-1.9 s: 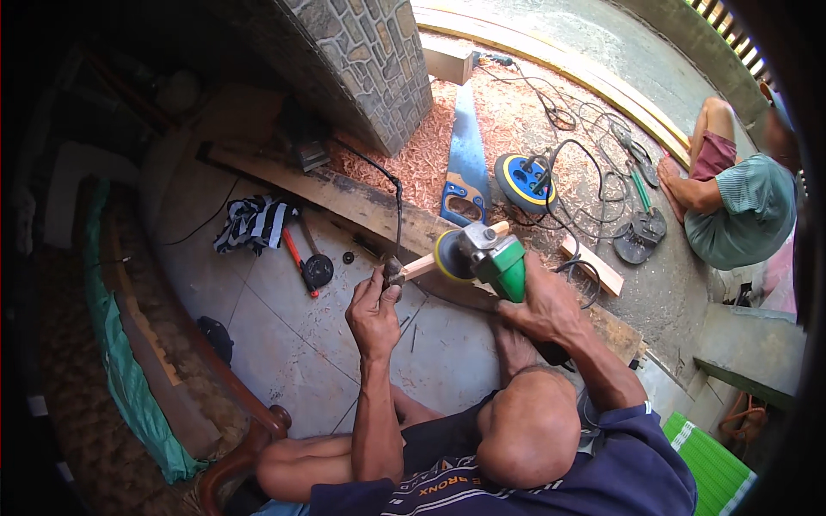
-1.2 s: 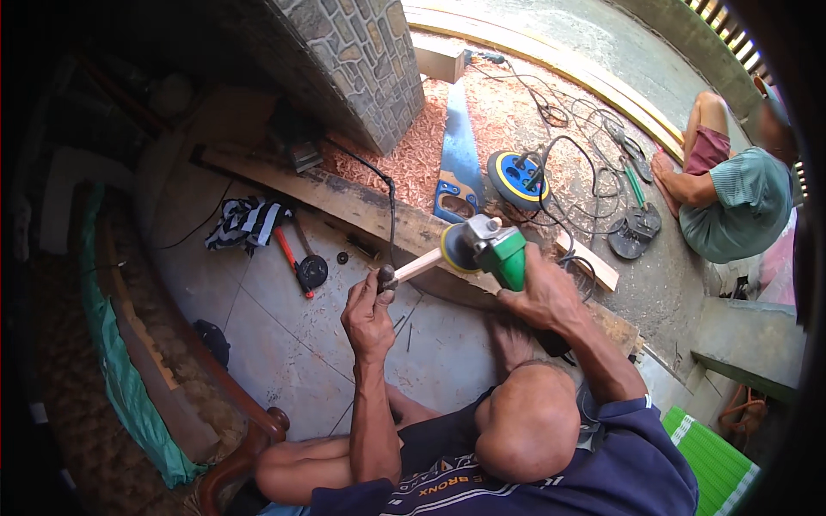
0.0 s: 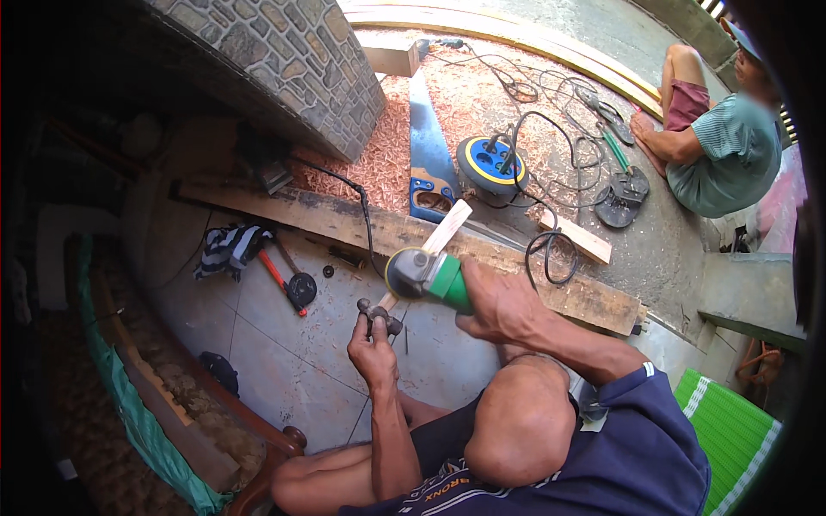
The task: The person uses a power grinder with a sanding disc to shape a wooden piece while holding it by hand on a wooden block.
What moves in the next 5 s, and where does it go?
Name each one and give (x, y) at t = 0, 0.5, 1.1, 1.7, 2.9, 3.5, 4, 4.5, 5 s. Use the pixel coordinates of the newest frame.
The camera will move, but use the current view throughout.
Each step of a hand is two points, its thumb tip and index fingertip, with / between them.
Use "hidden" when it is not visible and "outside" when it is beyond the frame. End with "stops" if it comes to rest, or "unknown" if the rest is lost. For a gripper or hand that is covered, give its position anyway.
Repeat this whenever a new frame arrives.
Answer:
green angle grinder with sanding disc: (436, 276) (439, 284) (438, 286) (442, 273) (457, 245) (432, 296) (431, 291) (447, 264) (473, 226)
left hand: (378, 318)/(373, 306) (377, 322)/(379, 314) (378, 321)/(380, 323) (376, 314)/(380, 316) (378, 316)/(382, 318) (382, 318)/(388, 319) (383, 312)/(390, 312) (383, 313)/(391, 319) (386, 315)/(389, 318)
right hand: (465, 320)/(472, 269) (471, 317)/(479, 271) (471, 319)/(477, 267) (468, 317)/(474, 265) (479, 289)/(489, 236) (469, 322)/(464, 271) (466, 321)/(461, 276) (475, 309)/(475, 254) (495, 267)/(503, 224)

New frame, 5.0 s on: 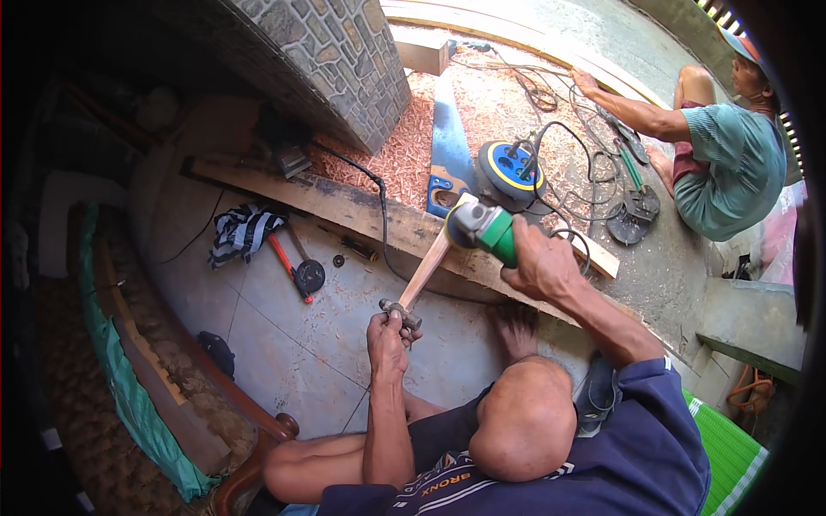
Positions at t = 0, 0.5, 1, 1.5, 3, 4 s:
green angle grinder with sanding disc: (489, 228) (487, 222) (455, 262) (492, 232) (462, 264) (467, 245)
ball-peen hammer with pale wooden handle: (426, 268) (421, 269) (410, 288) (417, 281) (404, 282) (403, 277)
left hand: (394, 309)/(396, 313) (389, 310)/(392, 311) (380, 324)/(381, 323) (378, 324)/(381, 326) (366, 308)/(369, 302) (374, 307)/(379, 319)
right hand: (507, 270)/(518, 229) (508, 265)/(520, 222) (481, 300)/(487, 252) (496, 285)/(515, 238) (478, 305)/(493, 250) (481, 288)/(495, 235)

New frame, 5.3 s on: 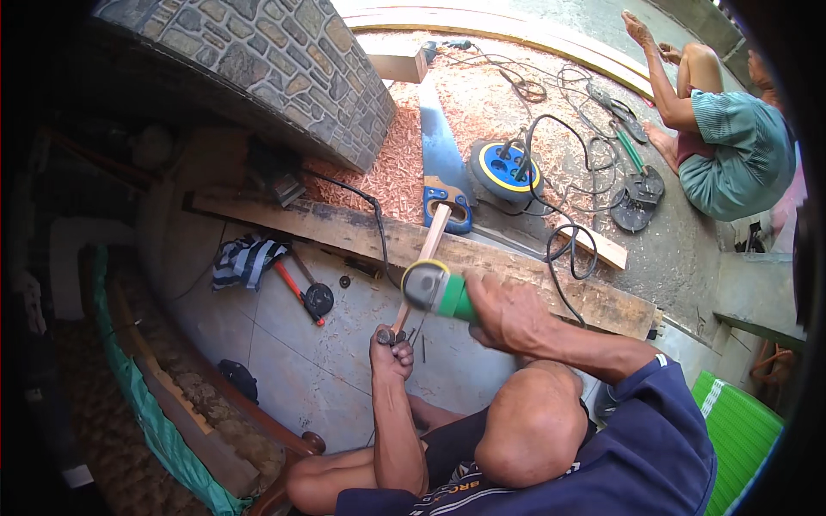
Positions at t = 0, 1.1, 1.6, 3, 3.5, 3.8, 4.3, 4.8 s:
green angle grinder with sanding disc: (447, 292) (477, 237) (482, 232) (452, 282) (467, 255) (468, 259) (445, 284) (460, 263)
ball-peen hammer with pale wooden handle: (410, 292) (416, 242) (433, 250) (424, 261) (429, 267) (426, 272) (419, 276) (421, 276)
left hand: (390, 326)/(392, 340) (403, 291)/(399, 287) (404, 282)/(401, 281) (396, 290)/(403, 298) (395, 287)/(404, 293) (390, 295)/(399, 296) (388, 297)/(396, 297) (384, 295)/(387, 292)
right hand: (481, 324)/(477, 267) (496, 279)/(506, 225) (496, 284)/(512, 223) (482, 314)/(486, 255) (486, 303)/(496, 243) (490, 300)/(495, 241) (483, 313)/(482, 256) (485, 301)/(490, 243)

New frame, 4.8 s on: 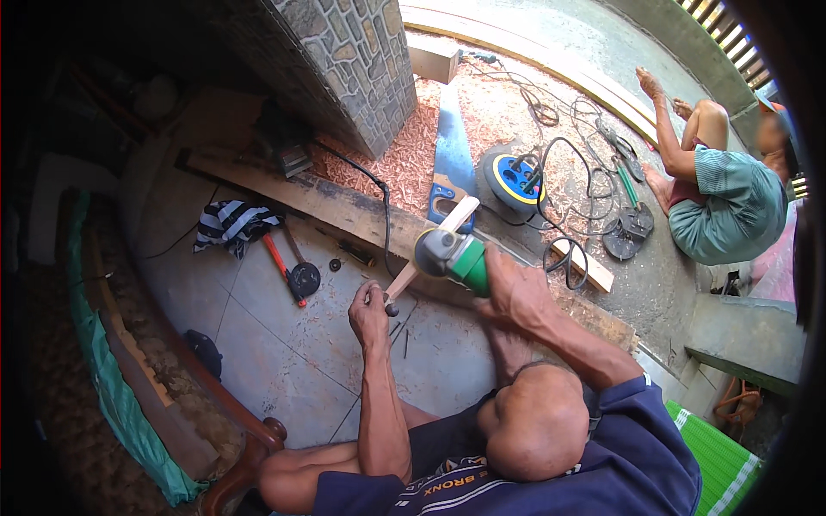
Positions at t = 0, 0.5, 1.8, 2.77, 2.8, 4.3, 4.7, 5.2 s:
green angle grinder with sanding disc: (461, 258) (487, 229) (452, 266) (474, 243) (463, 252) (459, 252) (435, 290) (490, 210)
left hand: (374, 281)/(377, 279) (379, 279)/(378, 275) (385, 289)/(371, 274) (385, 298)/(372, 280) (384, 296)/(371, 279) (384, 307)/(378, 283) (381, 304)/(369, 288) (377, 303)/(368, 292)
right hand: (480, 298)/(493, 243) (496, 277)/(512, 234) (469, 312)/(482, 259) (490, 285)/(507, 247) (484, 294)/(499, 253) (482, 294)/(493, 248) (464, 326)/(471, 273) (501, 250)/(517, 215)

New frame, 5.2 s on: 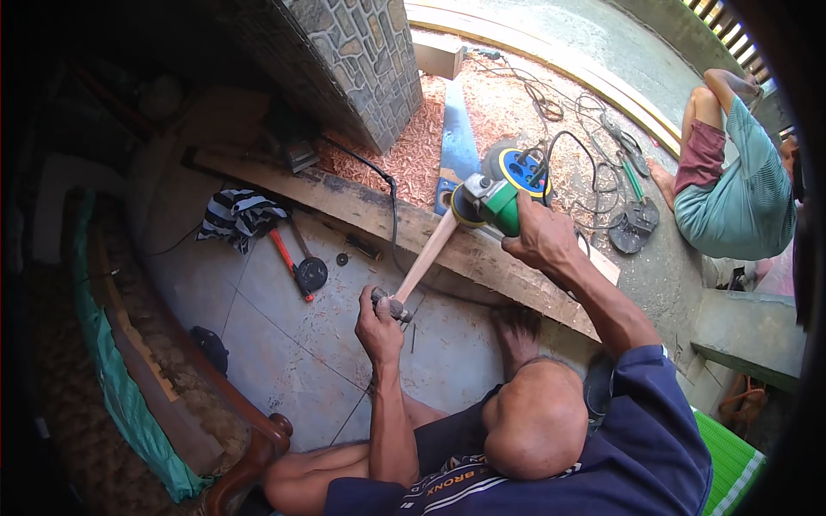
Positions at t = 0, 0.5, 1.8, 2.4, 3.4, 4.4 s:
green angle grinder with sanding disc: (494, 204) (462, 253) (444, 279) (447, 265) (440, 278) (483, 200)
ball-peen hammer with pale wooden handle: (423, 262) (415, 273) (409, 268) (404, 270) (398, 254) (406, 257)
left hand: (383, 299)/(374, 287) (380, 303)/(374, 292) (375, 298)/(381, 297) (375, 298)/(379, 302) (371, 290)/(374, 293) (346, 287)/(369, 298)
right hand: (506, 244)/(522, 209) (480, 291)/(487, 245) (476, 307)/(473, 257) (476, 298)/(477, 244) (467, 305)/(465, 255) (494, 245)/(509, 204)

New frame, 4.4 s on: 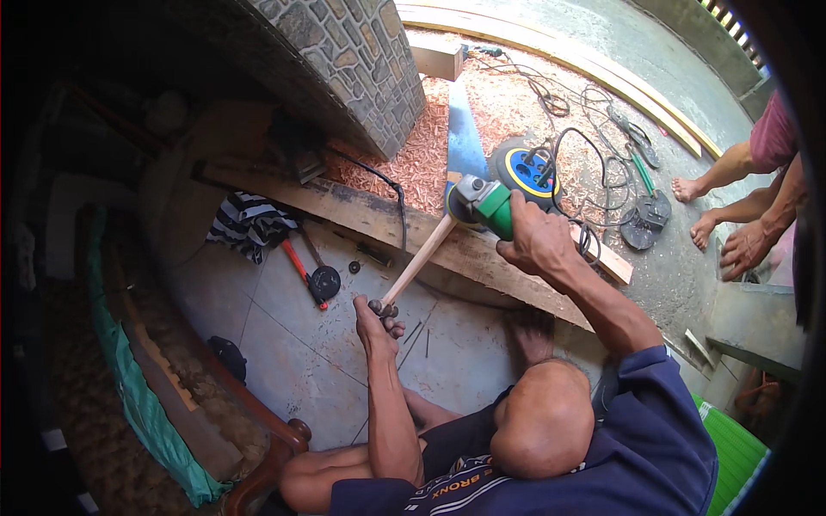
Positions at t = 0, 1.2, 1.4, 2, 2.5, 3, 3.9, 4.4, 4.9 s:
green angle grinder with sanding disc: (488, 205) (442, 265) (477, 204) (455, 232) (428, 278) (446, 250) (448, 253) (441, 269) (462, 241)
left hand: (356, 297)/(380, 307) (340, 292)/(383, 305) (344, 289)/(391, 303) (343, 291)/(394, 304) (343, 284)/(387, 305) (354, 281)/(385, 304) (379, 285)/(384, 277) (381, 286)/(372, 278) (388, 282)/(377, 270)
right hand: (501, 250)/(514, 207) (466, 297)/(474, 245) (480, 247)/(499, 210) (470, 279)/(482, 226) (457, 312)/(459, 254) (461, 299)/(466, 240) (464, 302)/(473, 246) (466, 310)/(474, 255) (472, 288)/(487, 237)

